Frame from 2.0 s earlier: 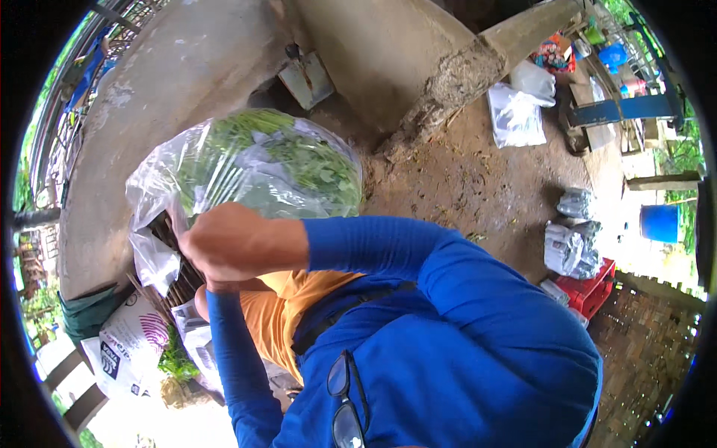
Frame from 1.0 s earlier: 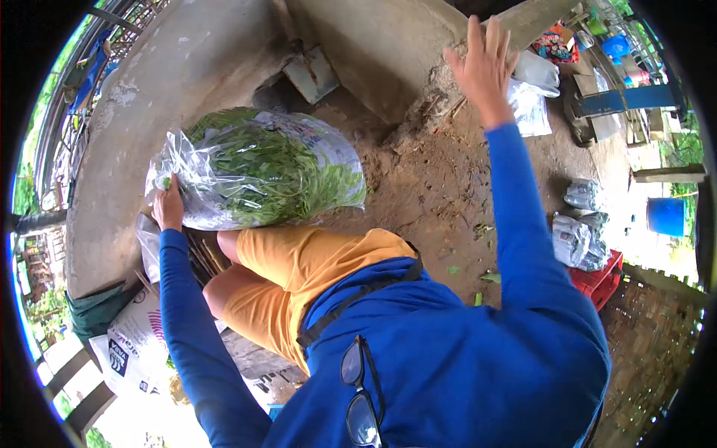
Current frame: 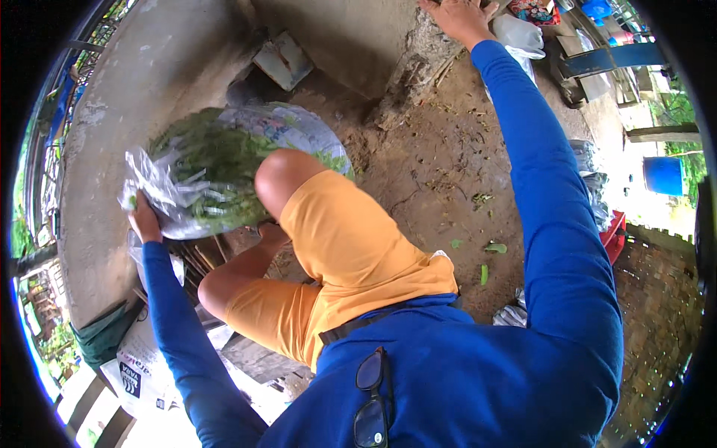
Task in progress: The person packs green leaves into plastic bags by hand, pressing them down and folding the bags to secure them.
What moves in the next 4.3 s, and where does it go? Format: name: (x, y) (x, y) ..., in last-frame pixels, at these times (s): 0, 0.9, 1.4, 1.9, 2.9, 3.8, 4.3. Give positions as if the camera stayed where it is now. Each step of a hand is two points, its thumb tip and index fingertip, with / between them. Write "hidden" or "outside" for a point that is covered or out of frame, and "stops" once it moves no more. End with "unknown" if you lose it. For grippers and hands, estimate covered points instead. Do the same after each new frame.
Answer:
right hand: (429, 8)/outside (449, 12)/outside unknown

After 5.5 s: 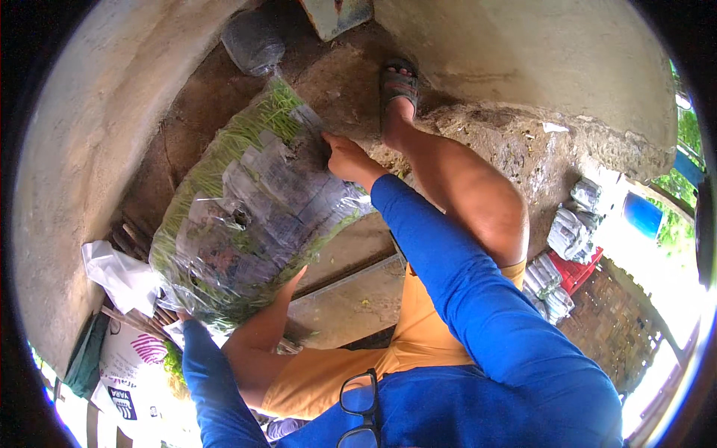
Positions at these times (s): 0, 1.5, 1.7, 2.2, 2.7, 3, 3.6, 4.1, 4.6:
large clear plastic bag of leafy greens: hidden hidden (262, 202) (260, 206) (263, 202) (261, 205) (251, 211) (251, 208) (240, 218)
right hand: (335, 156)/(322, 134) (295, 191)/(271, 171) (282, 212)/(264, 187) (251, 214)/(241, 191) (239, 231)/(227, 208) (229, 259)/(209, 236) (233, 262)/(210, 237) (241, 254)/(215, 231) (208, 267)/(190, 249)

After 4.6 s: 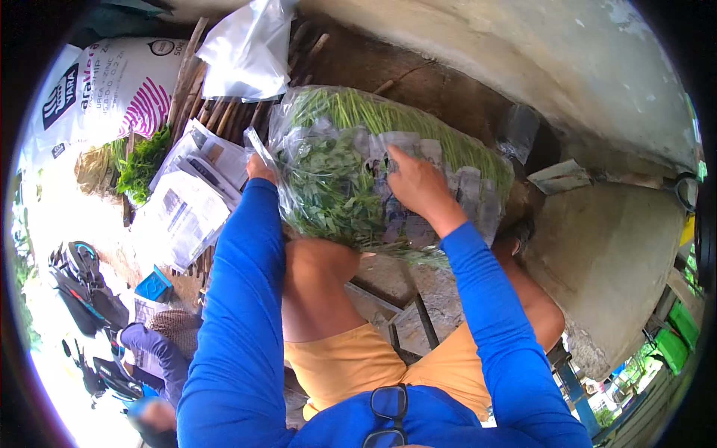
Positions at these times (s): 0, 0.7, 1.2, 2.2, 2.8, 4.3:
large clear plastic bag of leafy greens: (383, 170) (395, 170) (381, 168) (390, 172) (390, 166) (539, 370)
left hand: (261, 147)/(266, 147) (268, 141)/(278, 141) (290, 154)/(285, 147) (259, 145)/(269, 145) (262, 112)/(272, 112) (474, 438)/(490, 408)
right hand: (398, 178)/(393, 146) (376, 179)/(374, 146) (380, 180)/(381, 147) (371, 181)/(370, 146) (404, 177)/(399, 139) (511, 388)/(528, 376)

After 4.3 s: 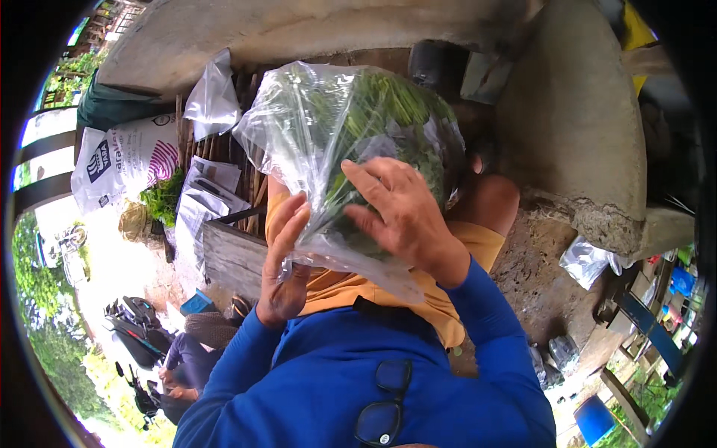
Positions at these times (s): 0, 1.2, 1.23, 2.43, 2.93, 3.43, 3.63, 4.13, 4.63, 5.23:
large clear plastic bag of leafy greens: (353, 162) (304, 197) (308, 191) (350, 174) (392, 167) (363, 220) (389, 214) (385, 249) (419, 276) (408, 225)
left hand: (310, 258)/(307, 211) (235, 128)/(214, 104) (230, 118)/(213, 98) (170, 68)/(195, 84) (428, 310)/(425, 335) (318, 355)/(342, 366) (340, 355)/(361, 359) (353, 339)/(353, 275) (295, 234)/(275, 170) (303, 248)/(297, 228)
right hand: (360, 207)/(355, 178) (367, 294)/(397, 243) (379, 291)/(404, 244) (591, 160)/(570, 151) outside (512, 62)/(505, 47) (552, 78)/(543, 60) (522, 183)/(558, 148) (615, 251)/(630, 226) (434, 225)/(452, 186)

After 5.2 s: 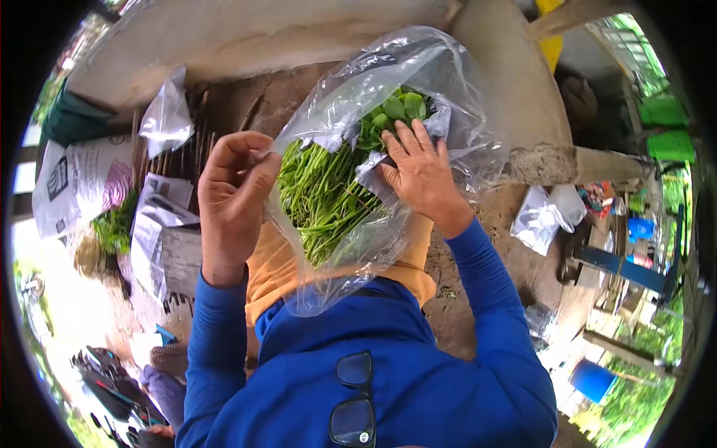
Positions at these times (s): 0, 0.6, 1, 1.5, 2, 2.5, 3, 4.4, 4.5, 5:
large clear plastic bag of leafy greens: (364, 157) (315, 168) (329, 175) (312, 169) (259, 180) (324, 171) (332, 167) stops
left hand: (280, 166)/(275, 147) (303, 219)/(282, 179) (380, 287)/(394, 264) (333, 294)/(354, 262) (244, 236)/(246, 181) (219, 213)/(214, 202) (232, 203)/(228, 198) (213, 259)/(196, 263) stops
right hand: (384, 172)/(394, 138) (392, 169)/(393, 127) (426, 139)/(441, 123) (437, 112)/(454, 108) (376, 65)/(368, 35) (415, 72)/(422, 65) (454, 53)/(458, 46) (441, 38)/(442, 26) (447, 37)/(446, 26) (471, 50)/(468, 38)

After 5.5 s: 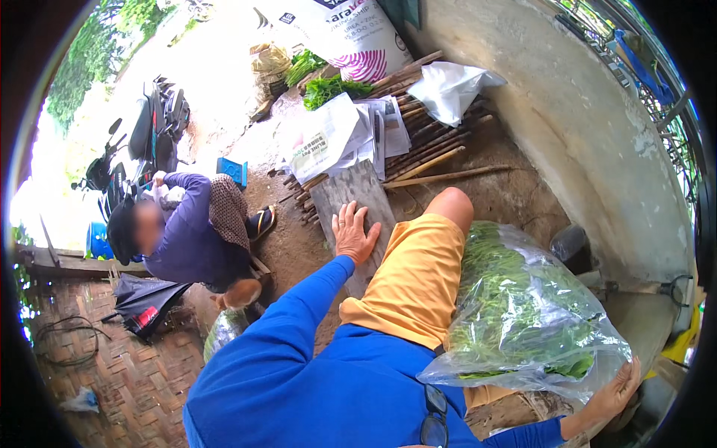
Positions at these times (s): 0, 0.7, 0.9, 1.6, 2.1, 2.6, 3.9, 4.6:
large clear plastic bag of leafy greens: (524, 314) (525, 313) (526, 316) (533, 325) (538, 337) (544, 357) (530, 334) (529, 318)
left hand: (378, 227)/(364, 209) (376, 226)/(362, 209) (378, 226)/(364, 208) (370, 224)/(357, 205) (397, 213)/(394, 200) (542, 338)/(578, 302) (476, 393)/(496, 388) (479, 389)/(492, 385)
right hand: (628, 367)/(636, 359) (622, 367)/(630, 361) (623, 368)/(630, 362) (619, 372)/(629, 367) (587, 402)/(606, 416) (567, 420)/(586, 417) (602, 391)/(617, 383) (615, 367)/(625, 351)

